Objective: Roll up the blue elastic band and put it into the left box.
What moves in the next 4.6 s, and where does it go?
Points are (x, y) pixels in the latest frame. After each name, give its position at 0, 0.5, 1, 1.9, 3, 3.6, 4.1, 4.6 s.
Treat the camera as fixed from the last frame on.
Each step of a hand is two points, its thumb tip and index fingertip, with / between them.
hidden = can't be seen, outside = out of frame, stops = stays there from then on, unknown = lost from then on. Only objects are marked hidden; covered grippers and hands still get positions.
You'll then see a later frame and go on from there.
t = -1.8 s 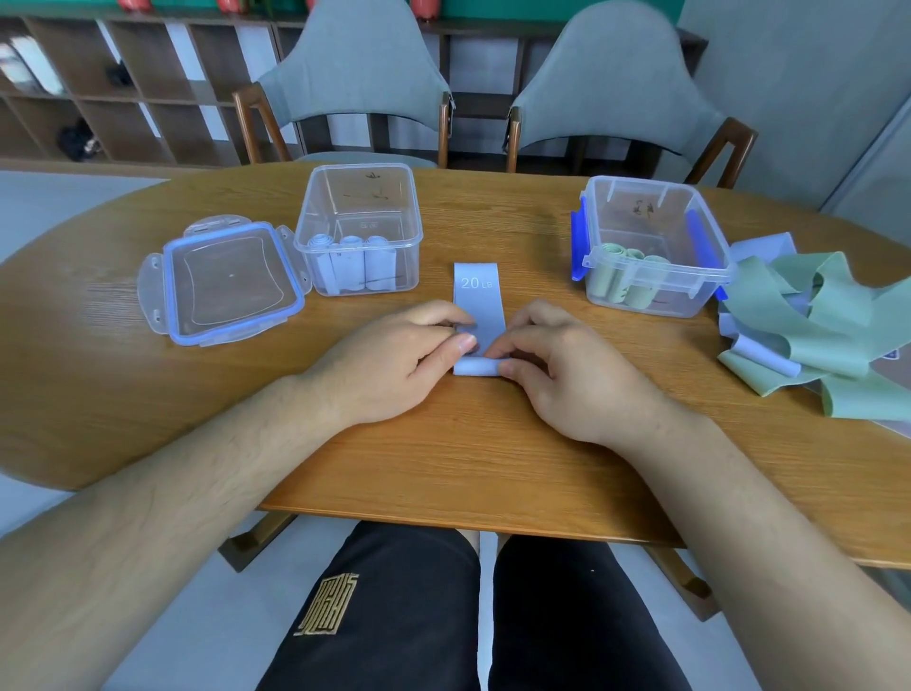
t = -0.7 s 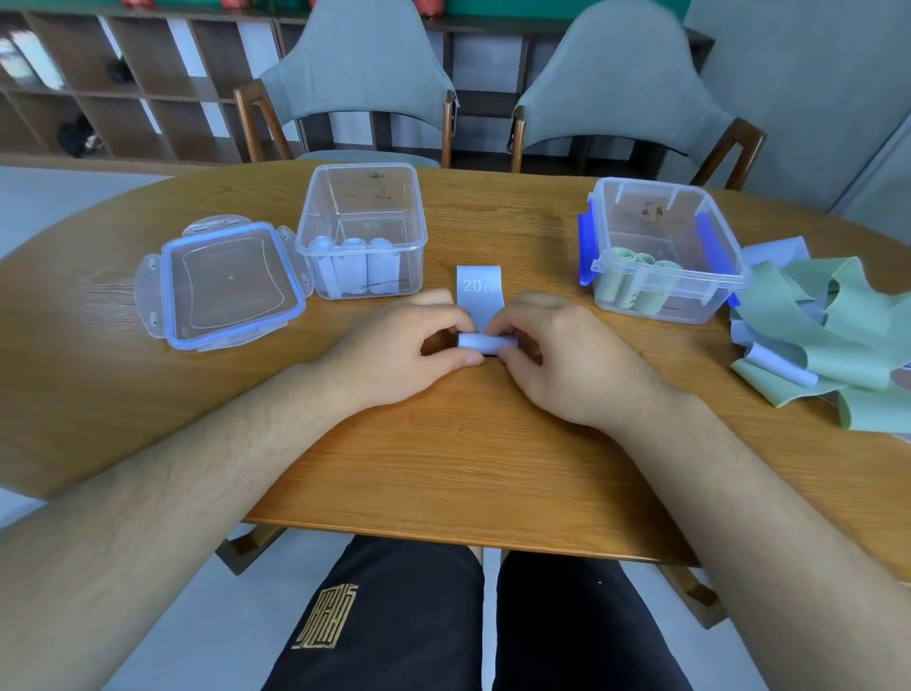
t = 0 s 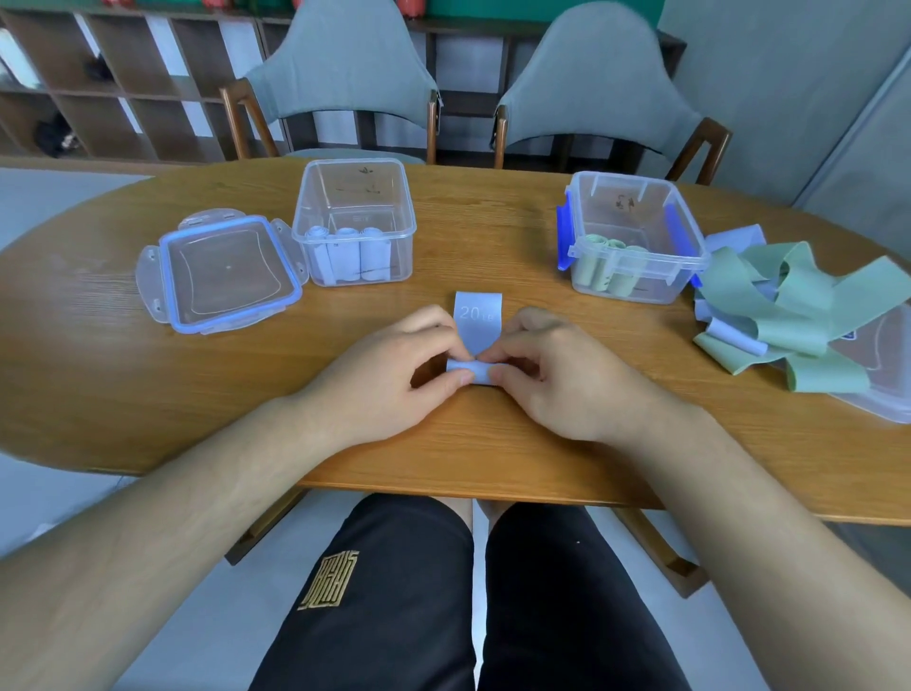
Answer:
blue elastic band: (477, 345) (480, 336) (482, 317) (486, 287) (480, 280) (477, 268) (453, 251) (382, 179)
left hand: (471, 371)/(469, 366) (472, 349)/(472, 344) (475, 318)/(477, 314) (497, 314)/(494, 243) (486, 281)/(492, 247) (476, 260)/(477, 269) (448, 256)/(457, 229) (380, 240)/(359, 204)
right hand: (491, 367)/(476, 362) (501, 344)/(491, 338) (496, 320)/(495, 305) (500, 269)/(487, 262) (501, 263)/(493, 242) (489, 265)/(488, 272) (473, 248)/(467, 233) (391, 163)/(383, 150)

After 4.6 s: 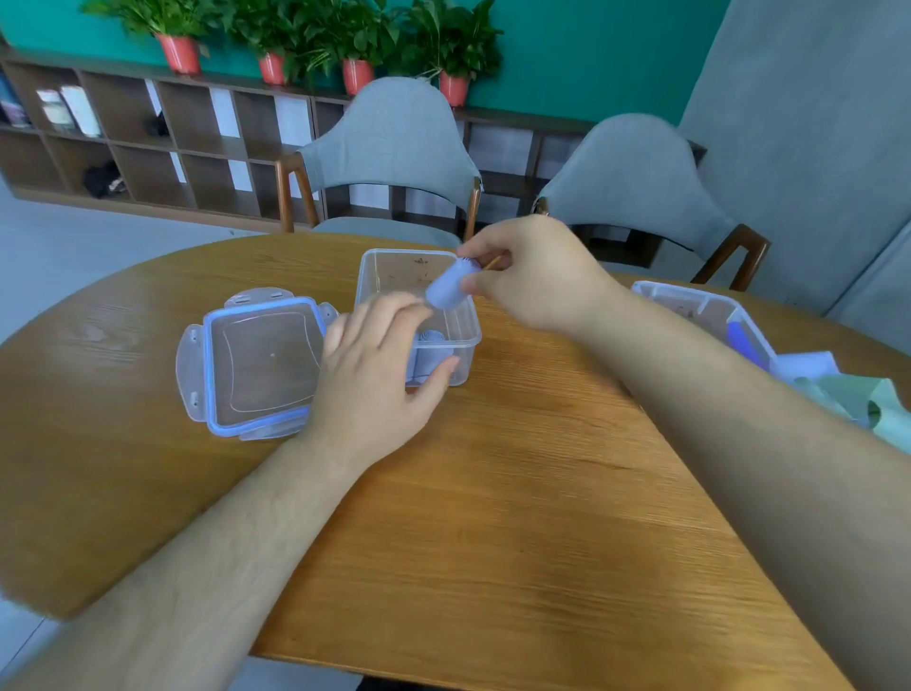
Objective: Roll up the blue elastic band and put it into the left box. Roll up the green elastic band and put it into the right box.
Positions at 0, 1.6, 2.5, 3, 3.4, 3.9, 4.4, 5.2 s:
blue elastic band: (451, 285) (451, 356) stops
green elastic band: (858, 403) (858, 403) (858, 403) (890, 469) outside outside outside (670, 334)
left hand: (449, 354)/(428, 312) (436, 355)/(429, 337) (722, 409)/(714, 415) (906, 486)/(888, 495) (882, 454)/(863, 456) outside outside (788, 126)/(770, 168)
right hand: (469, 277)/(460, 261) (460, 324)/(462, 325) (741, 417)/(737, 444) outside/(902, 470) outside outside outside (875, 138)/(823, 182)

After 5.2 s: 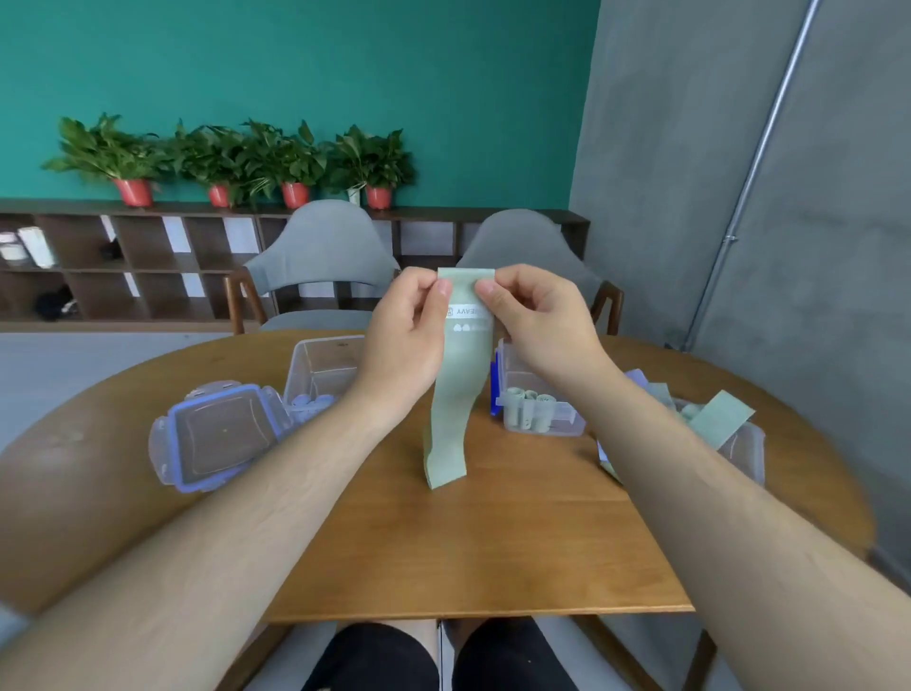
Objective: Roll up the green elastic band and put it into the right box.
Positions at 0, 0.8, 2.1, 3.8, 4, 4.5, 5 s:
green elastic band: (457, 378) (438, 474) (436, 493) (432, 474) stops
left hand: (447, 280)/(454, 294) (424, 379)/(431, 384) (420, 417)/(426, 406) (417, 444)/(424, 447) (421, 451)/(433, 450) (424, 465)/(428, 449) (419, 474)/(418, 450)
right hand: (484, 280)/(478, 298) (449, 382)/(453, 398) (453, 424)/(446, 406) (453, 446)/(455, 460) (452, 459)/(448, 472) (452, 470)/(444, 444) (454, 471)/(450, 445)

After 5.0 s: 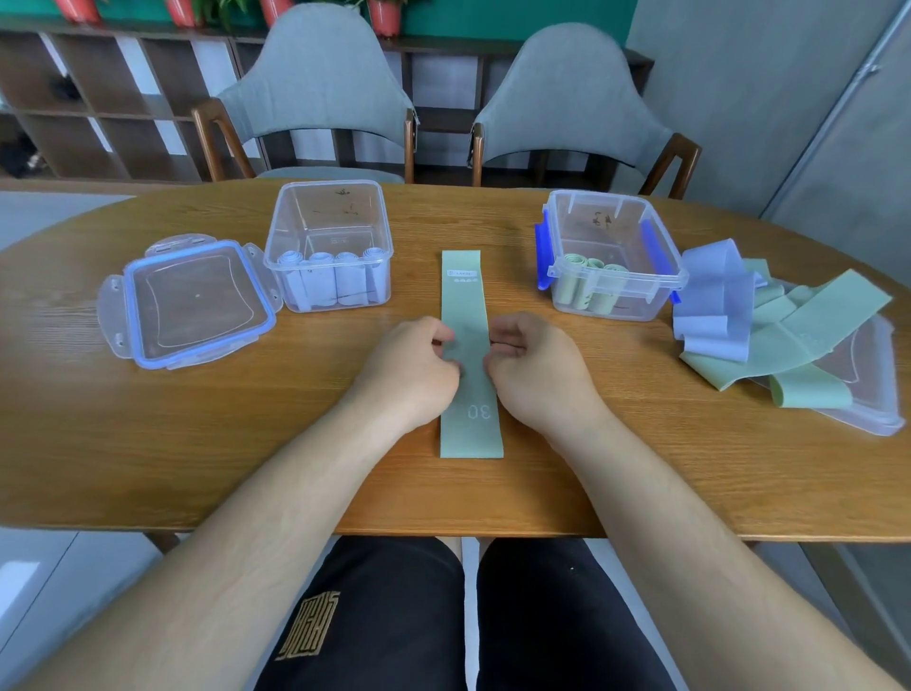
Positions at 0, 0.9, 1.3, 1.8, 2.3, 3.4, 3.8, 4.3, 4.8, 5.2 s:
green elastic band: (468, 353) (467, 345) (466, 350) (466, 357) (464, 359) (462, 349) (464, 346) (464, 343) (464, 339) (466, 334)
left hand: (453, 353)/(450, 323) (454, 397)/(464, 348) (459, 429)/(472, 384) (445, 450)/(463, 438) (457, 446)/(458, 453) (446, 421)/(453, 429) (447, 427)/(455, 417) (449, 412)/(452, 406) (451, 401)/(462, 396) (450, 384)/(458, 383)
right hand: (498, 351)/(492, 319) (480, 415)/(469, 369) (480, 447)/(470, 390) (490, 459)/(479, 434) (489, 447)/(484, 450) (496, 428)/(481, 426) (496, 421)/(481, 406) (499, 405)/(483, 403) (497, 404)/(481, 398) (504, 385)/(480, 382)

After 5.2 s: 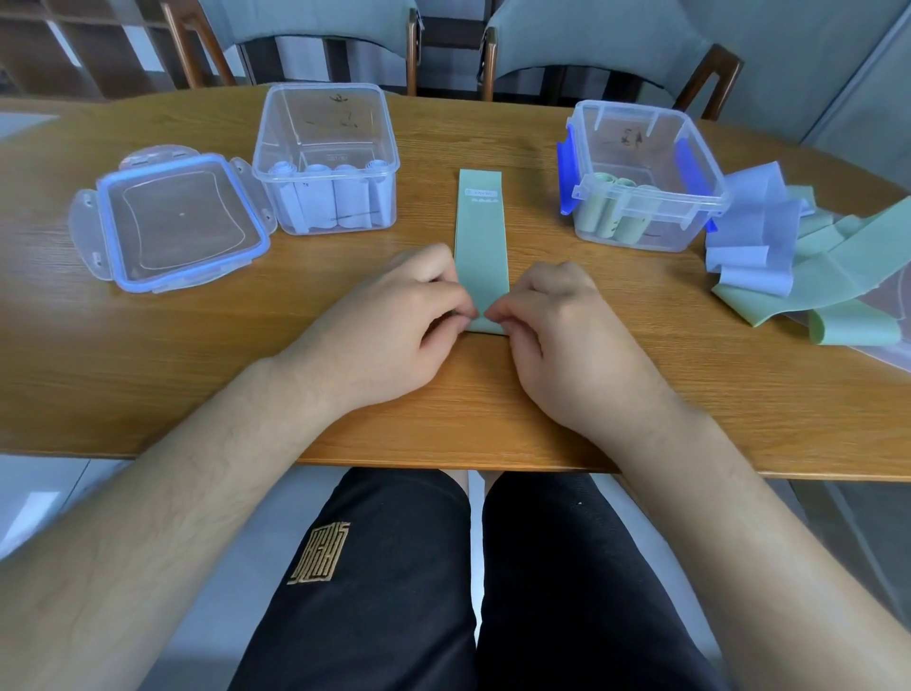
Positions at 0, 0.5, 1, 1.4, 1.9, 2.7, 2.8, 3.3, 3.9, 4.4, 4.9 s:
green elastic band: (483, 258) (481, 254) (482, 247) (484, 264) (484, 286) (483, 271) (482, 268) (481, 255) (489, 323) (486, 312) (486, 302)
left hand: (465, 312)/(472, 312) (468, 314)/(471, 306) (465, 300)/(466, 292) (467, 312)/(473, 307) (479, 357)/(487, 335) (471, 310)/(487, 299) (476, 310)/(488, 292) (479, 302)/(481, 269) (481, 356)/(486, 343) (478, 341)/(487, 320) (482, 319)/(479, 307)
right hand: (522, 315)/(496, 312) (516, 328)/(497, 313) (513, 311)/(496, 295) (512, 325)/(494, 309) (518, 341)/(500, 338) (514, 319)/(502, 303) (513, 309)/(501, 298) (502, 290)/(492, 279) (519, 358)/(500, 346) (512, 340)/(493, 326) (508, 322)/(492, 307)

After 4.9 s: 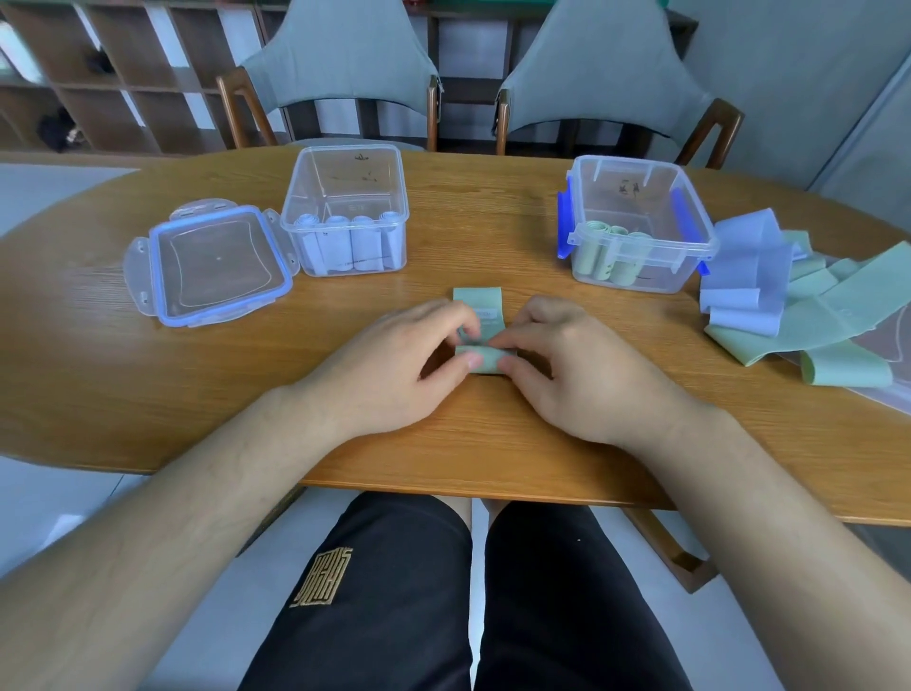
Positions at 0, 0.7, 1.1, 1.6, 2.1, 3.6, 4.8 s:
green elastic band: (481, 339) (480, 326) (481, 316) (472, 294) (480, 275) (491, 258) (486, 236)
left hand: (476, 354)/(475, 343) (480, 339)/(470, 331) (478, 325)/(474, 312) (486, 296)/(478, 287) (479, 281)/(477, 251) (502, 271)/(491, 246) (484, 235)/(486, 229)
right hand: (501, 358)/(488, 343) (501, 328)/(491, 320) (495, 321)/(486, 298) (487, 284)/(486, 294) (495, 276)/(489, 255) (488, 242)/(470, 257) (495, 245)/(491, 228)

